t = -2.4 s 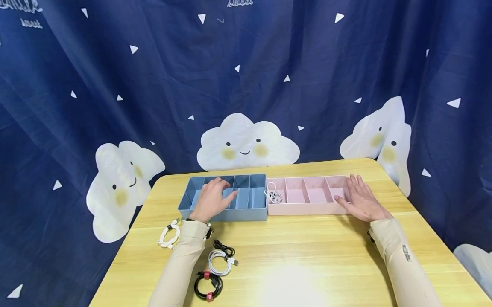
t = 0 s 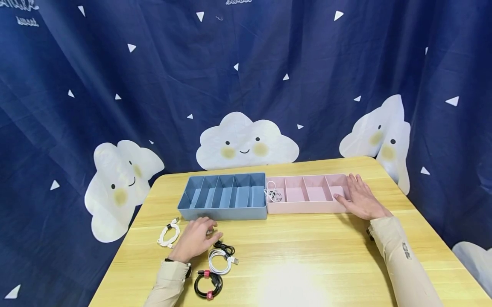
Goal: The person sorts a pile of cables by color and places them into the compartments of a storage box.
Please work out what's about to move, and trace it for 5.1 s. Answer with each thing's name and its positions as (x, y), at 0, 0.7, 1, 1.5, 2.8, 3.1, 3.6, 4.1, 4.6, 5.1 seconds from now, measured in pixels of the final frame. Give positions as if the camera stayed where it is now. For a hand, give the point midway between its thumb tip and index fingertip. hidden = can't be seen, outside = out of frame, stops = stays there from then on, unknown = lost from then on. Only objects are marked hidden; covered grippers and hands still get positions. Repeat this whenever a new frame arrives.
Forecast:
left hand: (217, 232) (216, 244) (216, 248) (218, 249) (226, 251) (225, 246) (225, 244) (225, 242) stops

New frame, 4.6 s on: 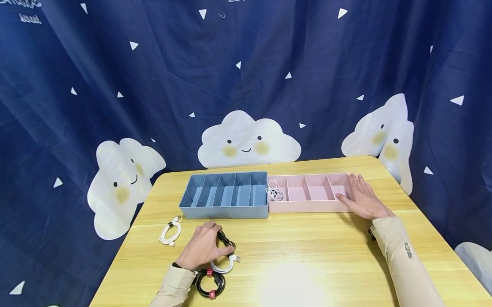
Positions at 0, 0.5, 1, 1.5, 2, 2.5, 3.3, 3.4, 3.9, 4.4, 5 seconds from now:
small black bundled cable: (226, 240) (226, 238) (226, 233) (227, 228) (228, 223) (231, 213) (236, 206) (237, 205) (240, 200) (243, 197) (244, 194)
left hand: (226, 240) (226, 239) (225, 234) (227, 229) (228, 223) (231, 216) (236, 206) (236, 205) (240, 200) (242, 196) (244, 193)

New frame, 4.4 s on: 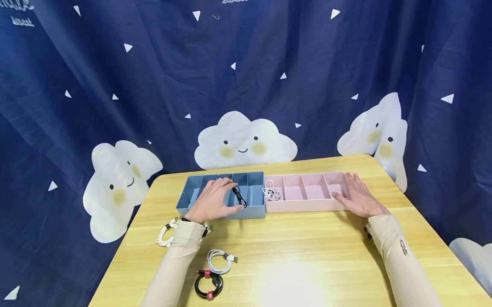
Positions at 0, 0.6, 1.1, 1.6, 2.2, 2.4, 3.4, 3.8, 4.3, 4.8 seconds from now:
small black bundled cable: (240, 197) (241, 194) (244, 192) (246, 190) (248, 188) (249, 188) (252, 190) (253, 191) stops
left hand: (239, 197) (241, 193) (243, 191) (245, 189) (247, 188) (248, 188) (251, 189) (253, 190) stops

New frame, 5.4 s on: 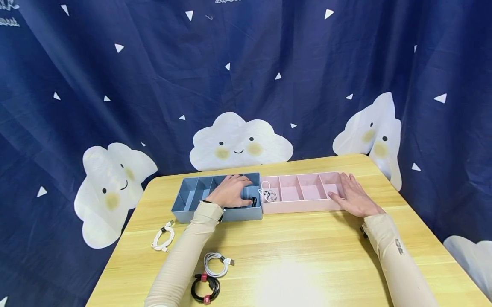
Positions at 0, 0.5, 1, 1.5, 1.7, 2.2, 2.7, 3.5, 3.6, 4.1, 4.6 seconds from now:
left hand: (251, 193) (247, 193) (237, 192) (229, 195) (224, 197) (203, 201) (179, 207) (164, 226) (164, 228) (165, 233) (166, 237)

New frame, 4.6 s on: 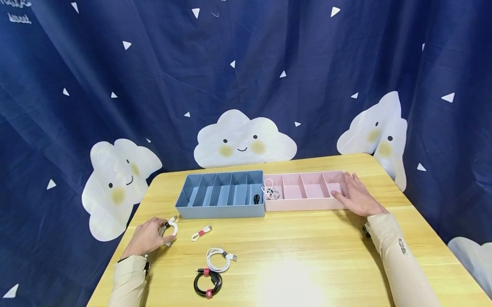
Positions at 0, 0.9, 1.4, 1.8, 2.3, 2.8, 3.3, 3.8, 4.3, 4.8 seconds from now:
white coiled cable with black strap: (168, 229) (167, 226) (166, 222) (166, 219) (166, 217) (170, 213) (178, 207) (186, 204) (195, 199) (204, 192)
left hand: (170, 232) (168, 228) (167, 222) (167, 220) (166, 217) (170, 212) (179, 207) (186, 204) (196, 199) (206, 192)

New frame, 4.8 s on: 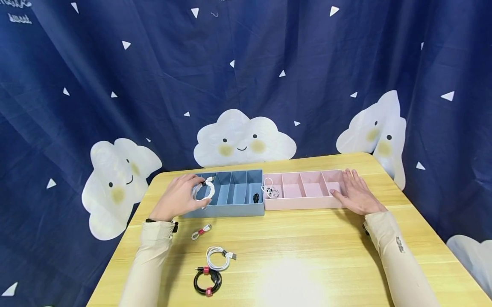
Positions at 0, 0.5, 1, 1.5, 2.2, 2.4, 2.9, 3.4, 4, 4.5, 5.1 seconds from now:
white coiled cable with black strap: (204, 191) (214, 185) (226, 181) (236, 179) (248, 178) (253, 178) (263, 179) (268, 180) (275, 180) (281, 181) (286, 182)
left hand: (205, 191) (215, 185) (228, 182) (237, 181) (250, 179) (255, 179) (265, 180) (270, 181) (276, 181) (282, 182) (287, 184)

